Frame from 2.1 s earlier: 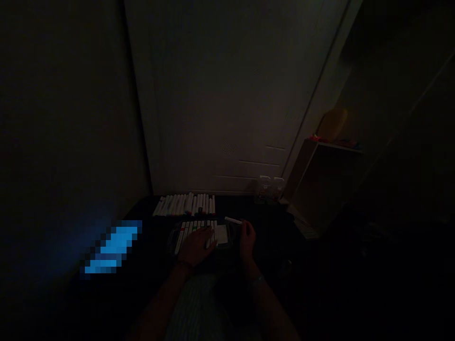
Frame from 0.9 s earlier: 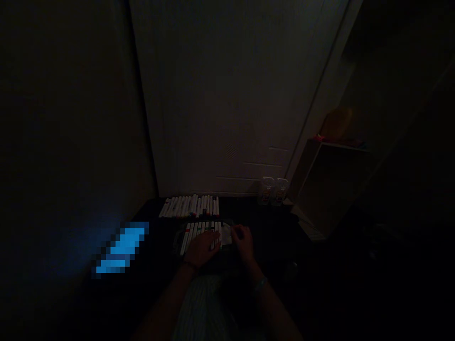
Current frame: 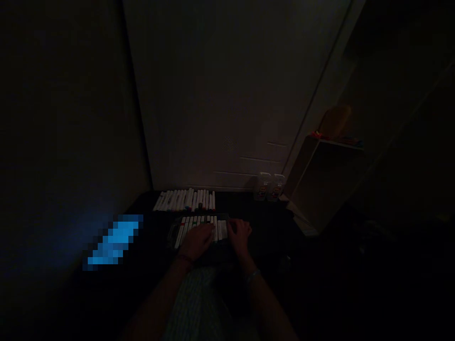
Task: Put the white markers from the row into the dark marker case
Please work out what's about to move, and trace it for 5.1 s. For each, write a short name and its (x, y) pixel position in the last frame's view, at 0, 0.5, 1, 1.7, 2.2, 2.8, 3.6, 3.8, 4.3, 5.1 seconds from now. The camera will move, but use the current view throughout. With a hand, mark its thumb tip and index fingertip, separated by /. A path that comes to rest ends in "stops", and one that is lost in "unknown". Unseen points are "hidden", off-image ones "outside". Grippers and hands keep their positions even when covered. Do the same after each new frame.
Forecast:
left hand: (213, 234)/(216, 227) (220, 245)/(223, 235) stops
right hand: (232, 225)/(231, 223) (233, 225)/(231, 223) (231, 226)/(228, 224) (220, 215)/(222, 217) stops

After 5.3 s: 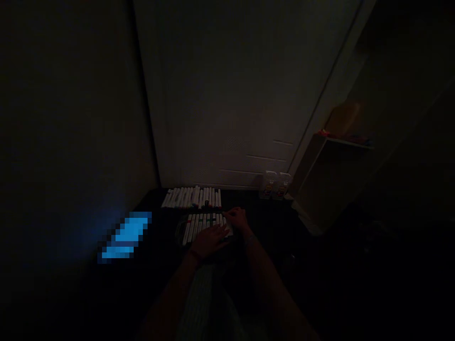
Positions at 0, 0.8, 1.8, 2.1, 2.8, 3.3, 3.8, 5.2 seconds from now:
white marker: (166, 198) (166, 198) (166, 198) (166, 198) (168, 189) (169, 183) (237, 211) (239, 214)
left hand: (227, 244)/(230, 233) (227, 244)/(229, 232) (226, 246)/(229, 233) (207, 214)/(208, 212) (167, 198)/(164, 199) (171, 190)/(169, 191) (236, 226)/(241, 219) (226, 239)/(225, 226)
right hand: (225, 214)/(227, 215) (225, 215)/(228, 216) (225, 215)/(228, 218) (230, 211)/(229, 212) (236, 211)/(233, 212) (237, 209)/(234, 212) (241, 208)/(235, 209) (252, 211)/(246, 214)

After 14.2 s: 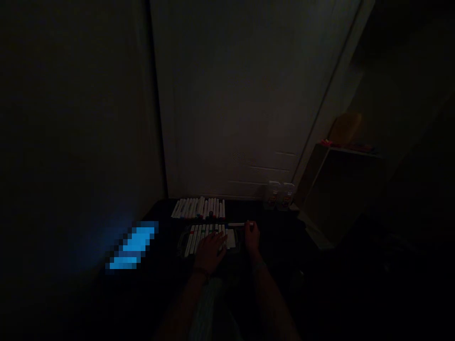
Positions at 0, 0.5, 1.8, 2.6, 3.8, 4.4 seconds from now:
white marker: (237, 224) (238, 224) (238, 225) (240, 226) (240, 237) (237, 240)
left hand: (225, 246)/(229, 237) (224, 246)/(229, 236) (225, 246)/(229, 236) (224, 247)/(227, 236) (231, 251)/(230, 241) (233, 253)/(232, 250)

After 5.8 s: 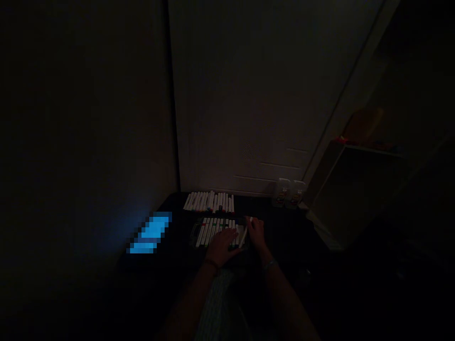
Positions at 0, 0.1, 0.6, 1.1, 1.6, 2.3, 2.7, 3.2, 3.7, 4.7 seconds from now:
left hand: (241, 250)/(240, 234) (241, 250)/(240, 234) (242, 250)/(242, 235) (242, 250)/(241, 235) (241, 250)/(240, 234) (241, 250)/(243, 236) (241, 251)/(245, 239) stops

